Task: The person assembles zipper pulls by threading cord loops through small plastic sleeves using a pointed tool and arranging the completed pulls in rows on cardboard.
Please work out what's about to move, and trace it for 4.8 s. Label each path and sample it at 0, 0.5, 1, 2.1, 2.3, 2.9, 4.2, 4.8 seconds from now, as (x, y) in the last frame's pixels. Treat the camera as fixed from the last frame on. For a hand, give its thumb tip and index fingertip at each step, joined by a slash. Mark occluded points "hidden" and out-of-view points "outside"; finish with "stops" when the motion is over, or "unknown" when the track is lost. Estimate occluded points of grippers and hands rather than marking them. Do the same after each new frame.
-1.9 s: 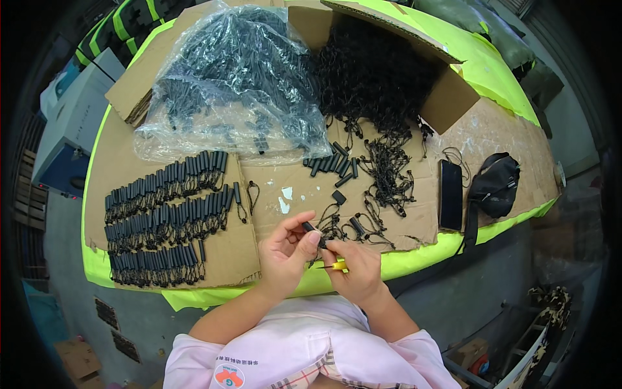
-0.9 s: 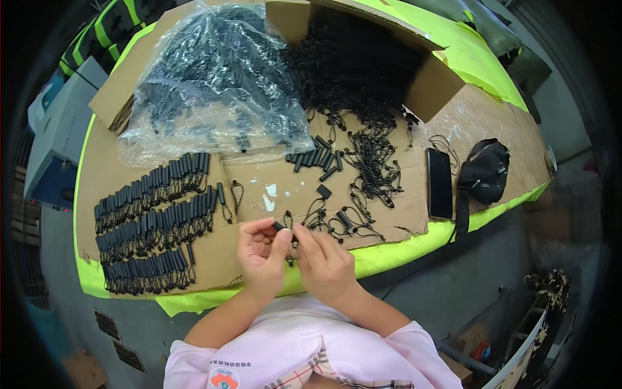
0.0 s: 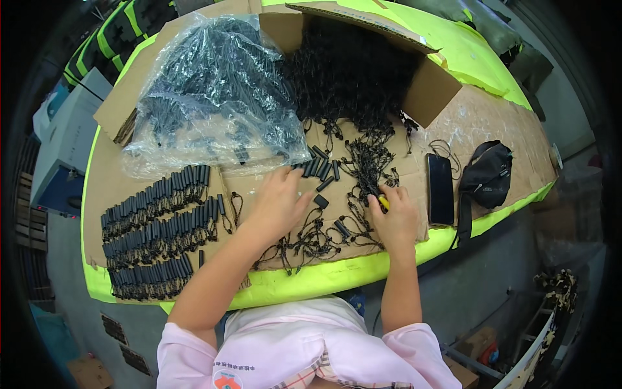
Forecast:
yellow-handled awl: (383, 201) (374, 211) (391, 220) (341, 263) (337, 271) (327, 266) (308, 256) (345, 235)
black plastic sleeve: hidden hidden hidden (312, 234) (306, 242) (299, 241) (203, 261) (194, 268)
bunch of black plastic sleeves: (319, 167) (327, 167) (327, 196) (322, 195) stops
black cord loop: hidden (366, 209) (379, 219) (321, 249) (315, 260) (306, 257) hidden hidden
left hand: (309, 194)/(302, 175) (334, 170)/(318, 140) (330, 215)/(324, 182) (305, 221)/(313, 211) (295, 229)/(303, 219) (302, 244)/(299, 221) (207, 257)/(201, 249) (195, 263)/(189, 254)
right hand: (377, 196)/(385, 187) (369, 210)/(372, 197) (384, 212)/(377, 202) (318, 258)/(320, 251) (316, 267)/(317, 260) (306, 256)/(309, 257) (304, 259)/(299, 240) (335, 233)/(337, 220)

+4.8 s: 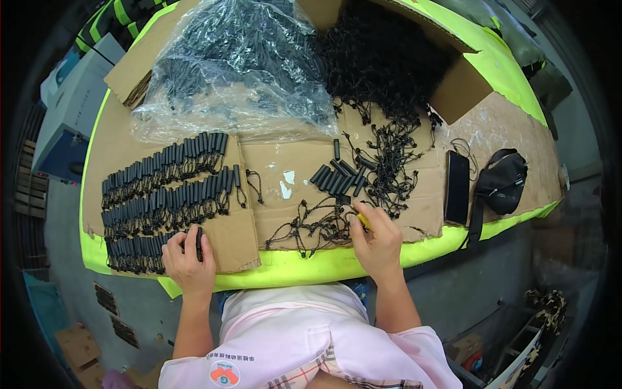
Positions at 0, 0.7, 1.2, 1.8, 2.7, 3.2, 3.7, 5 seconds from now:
yellow-handled awl: (363, 221) (372, 219) (360, 246) (341, 258) (360, 230) (369, 217) (389, 199) (347, 255)
black plastic sleeve: hidden (320, 171) (326, 208) (316, 227) (316, 220) (196, 239) (201, 242) (201, 242)
black plastic sleeve: hidden hidden (323, 176) (323, 176) (323, 176) (323, 176) (323, 176) (322, 217)
black cord loop: (350, 217) (350, 220) (340, 233) (325, 243) (324, 235) (193, 254) (201, 261) (201, 261)
black cord loop: hidden hidden hidden hidden hidden hidden (379, 198) (333, 230)
left hand: (200, 238)/(194, 227) (317, 171)/(314, 163) (330, 212)/(328, 194) (314, 226)/(312, 203) (318, 225)/(304, 206) (201, 244)/(198, 237) (310, 185)/(308, 175) (322, 215)/(318, 198)
right hand: (354, 218)/(357, 204) (351, 212)/(355, 209) (336, 236)/(347, 230) (326, 247)/(337, 243) (328, 240)/(330, 217) (358, 214)/(365, 205) (382, 196)/(389, 195) (337, 238)/(342, 232)

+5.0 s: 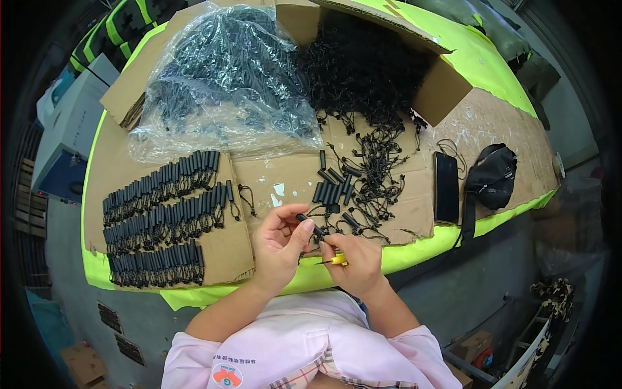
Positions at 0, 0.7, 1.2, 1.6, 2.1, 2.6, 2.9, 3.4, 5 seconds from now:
yellow-handled awl: (337, 260) (346, 244) (340, 259) (333, 247) (339, 192) (342, 150) (368, 164) (365, 232) hidden
black plastic sleeve: (310, 225) (315, 222) (314, 230) (303, 225) (290, 229) (206, 250) stops
black plastic sleeve: hidden hidden hidden hidden hidden (318, 192) (318, 192) (321, 189) (295, 221)
black cord loop: (322, 237) (322, 238) (322, 247) (316, 241) (301, 243) hidden hidden hidden hidden
black cord loop: hidden hidden hidden hidden hidden (332, 148) (344, 167) (344, 226) (307, 239)
left hand: (310, 224)/(305, 207) (316, 220)/(314, 204) (317, 229)/(312, 208) (302, 220)/(303, 206) (297, 228)/(282, 217) (210, 245)/(207, 237) (285, 219)/(280, 205) (316, 198)/(319, 177) (297, 227)/(288, 209)
right hand: (326, 244)/(330, 238) (325, 237)/(326, 235) (320, 246)/(327, 240) (316, 248)/(321, 228) (305, 246)/(305, 224) (336, 145)/(346, 137) (346, 155)/(349, 157) (344, 224)/(342, 221) (322, 248)/(318, 228)

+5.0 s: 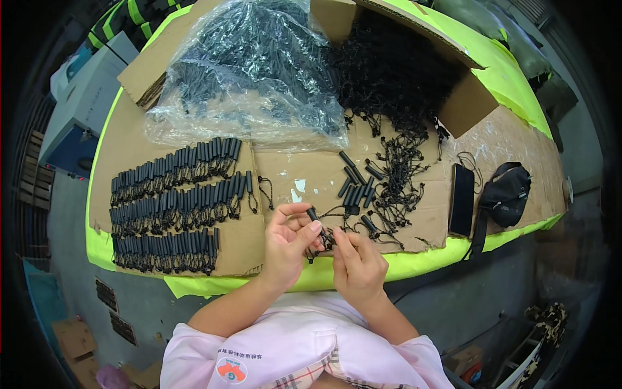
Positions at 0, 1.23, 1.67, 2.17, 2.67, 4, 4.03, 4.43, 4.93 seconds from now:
yellow-handled awl: hidden (409, 221) (384, 246) (361, 259) hidden (404, 173) (400, 170) (410, 173) (381, 241)
black plastic sleeve: (315, 220) (222, 238) (222, 238) (222, 238) (222, 238) hidden hidden hidden hidden
black plastic sleeve: (343, 188) (345, 183) (350, 200) (343, 224) (329, 215) (225, 241) stops
black plastic sleeve: hidden hidden hidden (348, 195) (348, 195) (348, 195) (348, 195) (351, 192) (356, 207)
black cord loop: (326, 238) (218, 256) (218, 256) (218, 256) (218, 256) hidden hidden hidden hidden
black cord loop: hidden (392, 217) (365, 230) (344, 244) (339, 235) (222, 261) (222, 261) hidden hidden
black cord loop: hidden hidden hidden hidden hidden (393, 173) (389, 169) (398, 167) (366, 223)
left hand: (316, 225)/(307, 206) (339, 183)/(337, 174) (345, 209)/(344, 192) (342, 229)/(338, 209) (325, 216)/(321, 202) (299, 219)/(297, 206) (318, 215)/(315, 201) (349, 195)/(350, 181) (350, 203)/(349, 190)
right hand: (338, 248)/(337, 228) (397, 217)/(393, 207) (366, 235)/(363, 226) (346, 251)/(347, 243) (345, 242)/(351, 221) (396, 169)/(401, 167) (394, 167)/(399, 165) (401, 167)/(405, 162) (361, 230)/(380, 214)

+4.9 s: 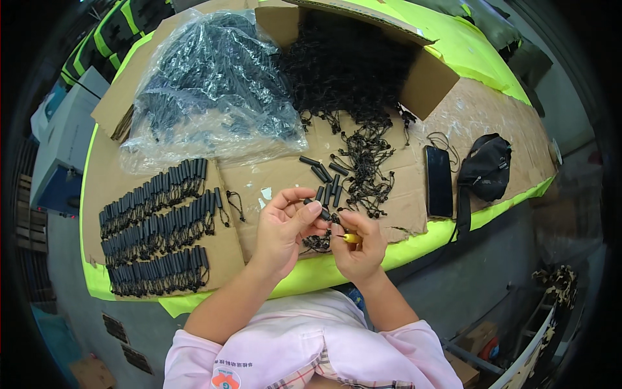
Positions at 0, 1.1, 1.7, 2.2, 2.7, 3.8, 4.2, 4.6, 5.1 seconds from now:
yellow-handled awl: (351, 237) (338, 244) (329, 238) (323, 234) (387, 183) (384, 182) (383, 189) (389, 195) (347, 255)
black plastic sleeve: (317, 208) (310, 219) (293, 213) (229, 233) hidden (205, 257) stops
black plastic sleeve: hidden hidden hidden hidden hidden (308, 205) (322, 204) (334, 202) (316, 216)
black cord loop: (333, 222) (318, 238) (307, 234) hidden hidden hidden hidden hidden hidden
black cord loop: hidden hidden hidden hidden (376, 188) (358, 185) (354, 193) (353, 190) (332, 226)
left hand: (312, 205)/(311, 192) (311, 218)/(308, 199) (296, 210)/(289, 200) (230, 232)/(220, 223) (239, 236)/(235, 224) (311, 202)/(317, 186) (344, 209)/(353, 198) (339, 200)/(346, 184) (310, 211)/(308, 202)
right hand: (331, 230)/(345, 211) (317, 240)/(325, 222) (322, 240)/(316, 219) (313, 233)/(318, 215) (382, 181)/(383, 177) (366, 171)/(360, 174) (362, 178)/(352, 181) (364, 182)/(359, 180) (334, 231)/(338, 224)

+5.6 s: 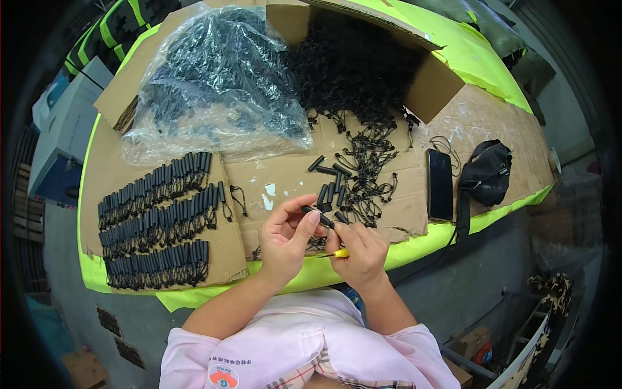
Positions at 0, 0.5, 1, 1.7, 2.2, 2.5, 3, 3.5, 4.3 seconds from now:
yellow-handled awl: (340, 253) (345, 256) (335, 250) (321, 242) (347, 231) (345, 232) (353, 228) (357, 190) (367, 218)
black plastic sleeve: (318, 217) (318, 219) (299, 209) (228, 245) (190, 252) (182, 250) hidden hidden hidden
black cord loop: (329, 230) (324, 237) (310, 230) hidden hidden hidden hidden hidden hidden
black cord loop: hidden hidden hidden hidden hidden hidden hidden (345, 188) (339, 217)
left hand: (314, 215)/(313, 196) (318, 218)/(320, 196) (302, 207)/(296, 193) (234, 246)/(227, 236) (193, 263)/(185, 249) (186, 261)/(178, 244) (217, 263)/(197, 240) (222, 279)/(187, 233) (322, 195)/(322, 180)
right hand: (337, 230)/(339, 227) (326, 236)/(330, 234) (322, 240)/(322, 219) (315, 242)/(318, 219) (336, 229)/(336, 212) (335, 228)/(335, 213) (343, 227)/(347, 213) (348, 186)/(356, 184) (346, 216)/(343, 208)

